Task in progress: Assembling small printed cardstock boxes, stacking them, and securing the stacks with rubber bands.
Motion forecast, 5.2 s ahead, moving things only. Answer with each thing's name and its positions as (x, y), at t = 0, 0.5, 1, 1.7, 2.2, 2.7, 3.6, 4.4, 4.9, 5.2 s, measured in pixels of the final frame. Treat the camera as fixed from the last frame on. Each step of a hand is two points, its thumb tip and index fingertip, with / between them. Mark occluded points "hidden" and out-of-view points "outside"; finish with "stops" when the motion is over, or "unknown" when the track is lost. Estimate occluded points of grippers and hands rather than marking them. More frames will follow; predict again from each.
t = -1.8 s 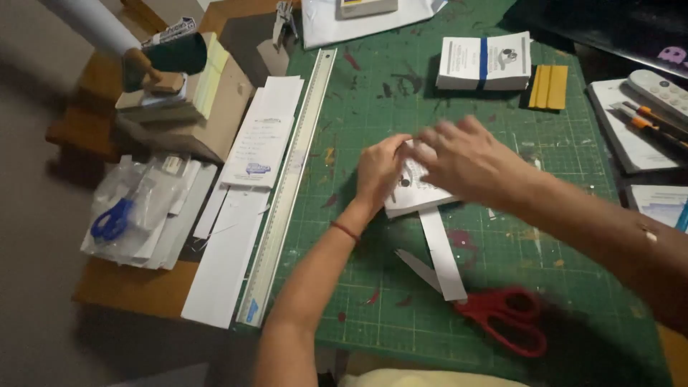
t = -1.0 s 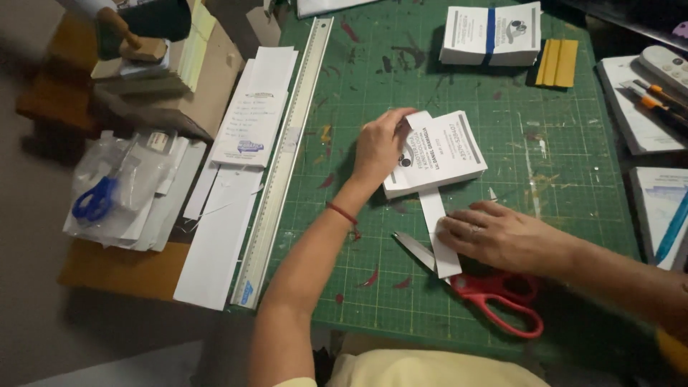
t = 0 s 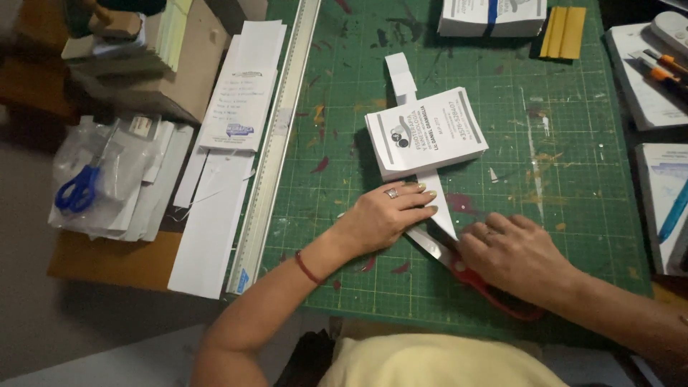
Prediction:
long white paper strip: (430, 188) (430, 186) (429, 189) (429, 187) (429, 188) (429, 191) (430, 188) (427, 143) (419, 107) (416, 96)
short white paper scrap: hidden (471, 217) (496, 207) (538, 192) stops
left hand: (417, 213)/(433, 211) (416, 212)/(433, 210) (410, 220)/(432, 209) (430, 202)/(427, 202) (418, 183)/(431, 147) (412, 166)/(437, 144) (420, 180)/(436, 148) (406, 179)/(420, 158) (408, 176)/(421, 162) (410, 172)/(424, 162)
right hand: (457, 261)/(466, 244) (495, 228)/(492, 229) (570, 219)/(566, 189) (450, 224)/(444, 194) (445, 211)/(443, 202) (446, 215)/(443, 212) (442, 214)/(448, 201) (431, 134)/(434, 125) (408, 90)/(439, 99) (420, 82)/(429, 82)

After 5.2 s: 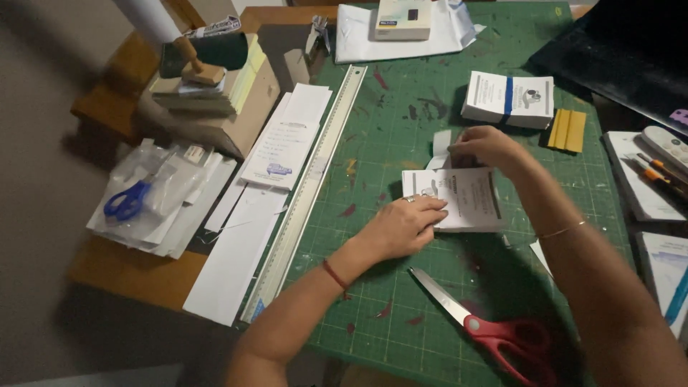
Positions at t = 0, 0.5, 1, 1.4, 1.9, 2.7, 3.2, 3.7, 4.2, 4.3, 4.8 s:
right hand: (444, 151)/(451, 152) (436, 182)/(448, 138) (438, 163)/(444, 140) (447, 167)/(453, 127) (445, 183)/(448, 156) (459, 162)/(446, 157) (456, 152)/(467, 127) (455, 148)/(453, 138) (455, 146)/(443, 142) (455, 153)/(440, 151) (451, 156)/(433, 139)

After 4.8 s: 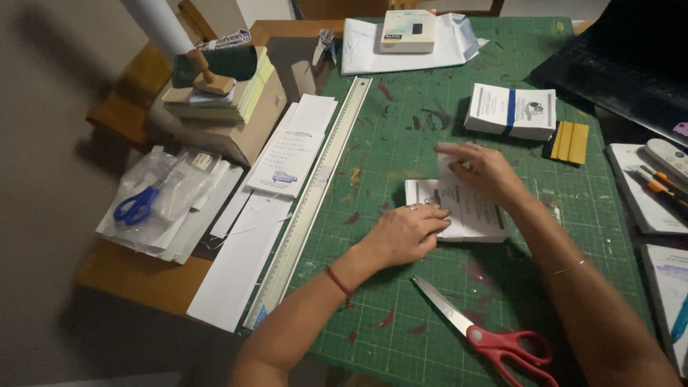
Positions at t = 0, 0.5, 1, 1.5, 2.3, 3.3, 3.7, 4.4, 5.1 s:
long white paper strip: (447, 169) (451, 169) (453, 189) (448, 198) (449, 199) (448, 198) (448, 199) (447, 199) (453, 202)
left hand: (434, 233)/(447, 226) (433, 233)/(447, 225) (436, 235)/(444, 226) (436, 236)/(444, 222) (439, 235)/(438, 227) (436, 238)/(437, 228) (435, 238)/(436, 229) (434, 235)/(437, 225) (443, 237)/(449, 204)
right hand: (455, 166)/(438, 149) (453, 174)/(449, 169) (460, 187)/(454, 177) (454, 195)/(451, 195) (451, 202)/(452, 199) (451, 207)/(456, 207) (451, 206)/(453, 206) (451, 211)/(452, 208) (469, 247)/(452, 228)

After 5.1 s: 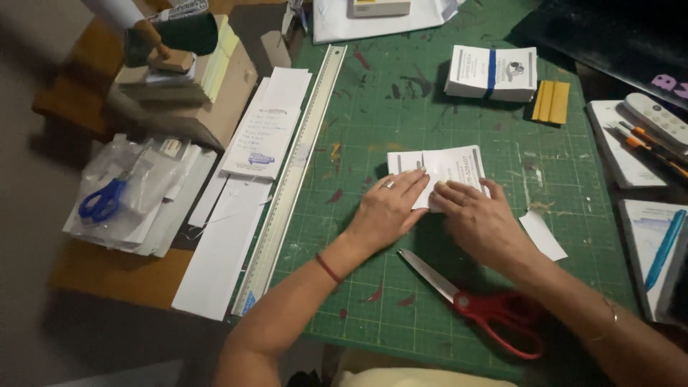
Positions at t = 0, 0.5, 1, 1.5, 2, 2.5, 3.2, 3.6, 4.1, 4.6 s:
stack of printed flyers: (436, 178) (438, 179) (438, 182) (435, 180) (435, 180) (434, 179) (431, 181) (438, 182) (447, 181) (435, 146)
long white paper strip: (434, 175) (437, 179) (437, 180) (435, 179) (437, 180) (436, 180) (430, 180) (437, 186) (447, 184) (432, 151)
short white paper scrap: (543, 235) (543, 235) (534, 227) (563, 203) (589, 183) (611, 165) (637, 173) stops
left hand: (426, 211)/(430, 177) (431, 213)/(432, 179) (440, 215)/(441, 175) (441, 214)/(442, 175) (441, 212)/(439, 172) (440, 212)/(436, 168) (419, 192)/(424, 165) (418, 209)/(399, 149) (416, 207)/(394, 140) (429, 180)/(424, 166)
right hand: (452, 219)/(434, 202) (494, 181)/(480, 173) (533, 239)/(541, 225) (553, 203)/(546, 199) (652, 147)/(658, 169) (604, 177)/(624, 167) (438, 197)/(436, 193) (427, 169)/(430, 150) (441, 172)/(445, 170) (455, 152)/(451, 138)

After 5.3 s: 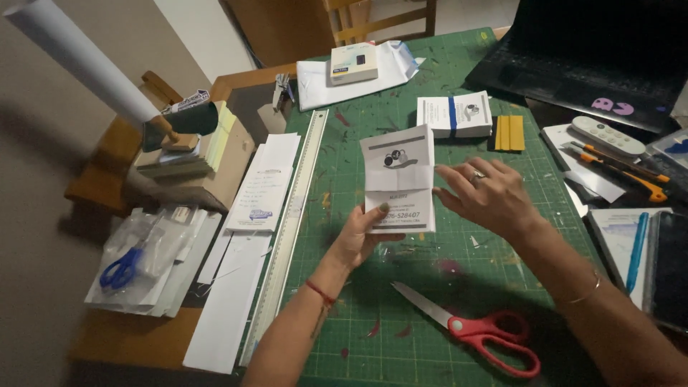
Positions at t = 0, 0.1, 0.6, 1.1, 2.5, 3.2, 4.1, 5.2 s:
stack of printed flyers: (399, 181) (400, 182) (410, 185) (408, 202) (408, 203) (437, 194) (447, 154) (427, 176)
long white paper strip: (399, 178) (400, 178) (408, 184) (407, 205) (406, 202) (440, 201) (448, 153) (427, 175)
left hand: (390, 205)/(395, 201) (392, 206)/(398, 202) (402, 215)/(399, 205) (402, 202)/(394, 201) (390, 196)/(396, 202) (445, 192)/(446, 176) (408, 152)/(364, 124) (420, 178)/(409, 162)
right hand: (438, 186)/(438, 172) (438, 185)/(440, 172) (451, 170)/(437, 150) (419, 198)/(418, 189) (412, 190)/(419, 194) (463, 197)/(458, 176) (471, 157)/(468, 147) (433, 187)/(442, 159)

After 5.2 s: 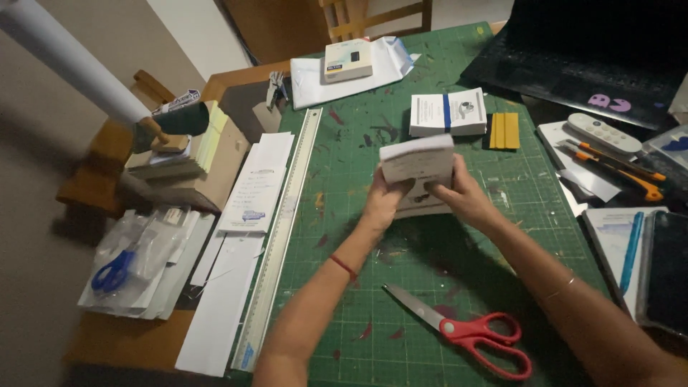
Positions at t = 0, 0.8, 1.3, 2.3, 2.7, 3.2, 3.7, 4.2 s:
stack of printed flyers: (418, 176) (356, 207) (349, 202) (355, 204) stops
long white paper strip: (418, 175) (355, 206) (348, 198) (353, 204) stops
flyer stack with blue band: (447, 113) (443, 113) (438, 122) (430, 158) stops
black smartphone: (665, 269) hidden hidden (669, 266) (679, 262) (539, 180) (517, 151) (524, 153)
left hand: (413, 178)/(402, 161) (348, 195)/(334, 184) (356, 184)/(351, 169) (414, 220)/(412, 198) (414, 227)/(412, 204) (437, 229)/(438, 207) (424, 228)/(425, 205) (443, 210)/(423, 185)
right hand: (425, 187)/(435, 158) (433, 116)/(436, 104) (414, 106)/(440, 112) (631, 273)/outside (651, 275)/outside (519, 199)/(564, 153) (498, 160)/(528, 126) (466, 169)/(470, 144)

